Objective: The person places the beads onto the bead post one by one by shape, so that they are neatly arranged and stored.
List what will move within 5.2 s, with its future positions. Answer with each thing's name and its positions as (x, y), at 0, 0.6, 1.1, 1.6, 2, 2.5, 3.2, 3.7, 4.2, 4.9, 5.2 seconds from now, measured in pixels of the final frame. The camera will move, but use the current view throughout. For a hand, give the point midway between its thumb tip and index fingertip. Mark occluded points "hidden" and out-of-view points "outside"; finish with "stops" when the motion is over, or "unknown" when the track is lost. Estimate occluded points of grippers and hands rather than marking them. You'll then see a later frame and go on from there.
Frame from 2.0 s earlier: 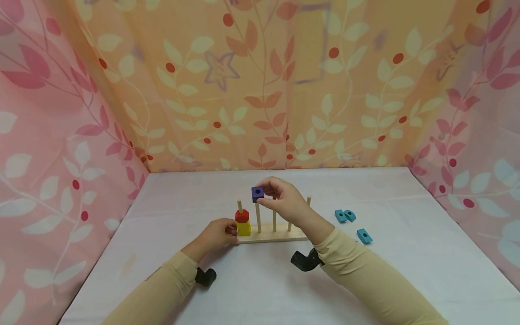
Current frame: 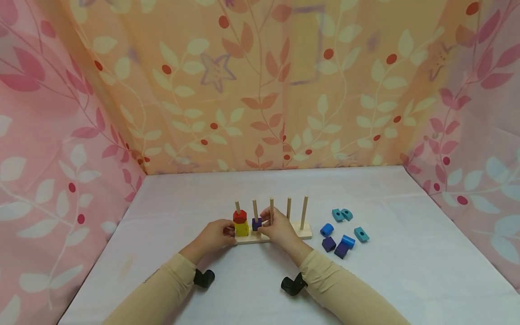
right hand: (258, 224) (260, 227) (260, 227) (265, 222) (277, 221) (309, 221) (333, 237) (329, 241) (324, 246) (325, 253) (325, 248)

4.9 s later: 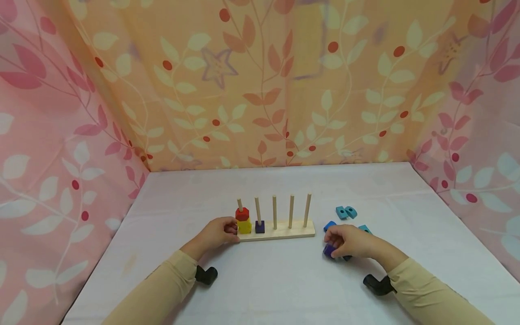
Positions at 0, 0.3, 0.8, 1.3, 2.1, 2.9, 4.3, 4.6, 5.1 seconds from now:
purple square bead: (330, 250) (329, 245) (329, 215) (306, 194) (256, 192) (256, 196) (259, 220) stops
right hand: (328, 252) (328, 246) (328, 217) (305, 194) (254, 193) (254, 195) (260, 222) stops

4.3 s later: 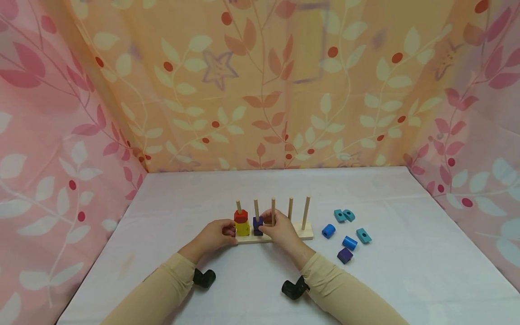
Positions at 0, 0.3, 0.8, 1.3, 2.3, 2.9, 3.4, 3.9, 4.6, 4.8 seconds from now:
purple square bead: (345, 255) (345, 255) (345, 255) (345, 255) (345, 255) (345, 256) (344, 255) (343, 249) (326, 213) (313, 204)
right hand: (259, 224) (259, 225) (260, 221) (271, 221) (335, 237) (341, 257) (342, 258) (338, 250) (324, 217) (311, 208)

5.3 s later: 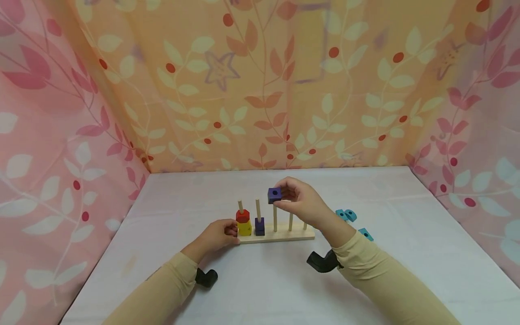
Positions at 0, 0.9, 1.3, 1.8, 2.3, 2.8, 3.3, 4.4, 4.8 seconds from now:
purple square bead: (275, 194) (259, 195) (257, 199) (258, 207) (259, 215) stops
right hand: (273, 199) (258, 196) (258, 197) (259, 207) (261, 216) (261, 220) (265, 219) (316, 220) (334, 222)

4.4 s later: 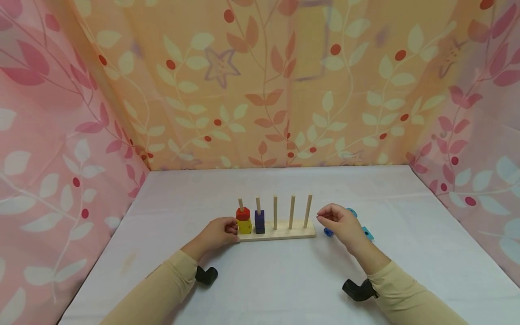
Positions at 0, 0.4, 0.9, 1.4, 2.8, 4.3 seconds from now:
blue cylinder bead: (328, 232) (328, 232) (329, 230) (326, 233) (314, 184) (276, 196)
right hand: (317, 218) (335, 221) (331, 230) (325, 232) (310, 186) (272, 197)

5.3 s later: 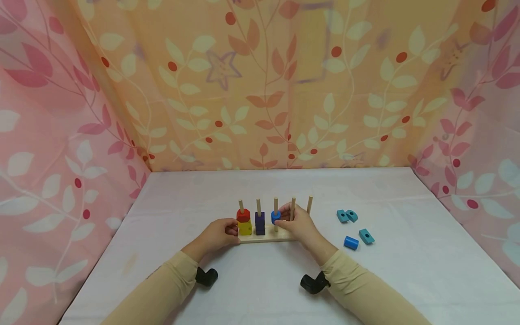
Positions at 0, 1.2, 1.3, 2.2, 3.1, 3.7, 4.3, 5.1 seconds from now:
blue cylinder bead: (276, 218) (275, 228) stops
blue cylinder bead: (351, 243) (351, 243) (351, 243) hidden (348, 248) (343, 245) (331, 212) (292, 194)
right hand: (276, 219) (279, 221) (281, 219) (323, 226) (346, 248) (340, 248) (328, 210) (290, 195)

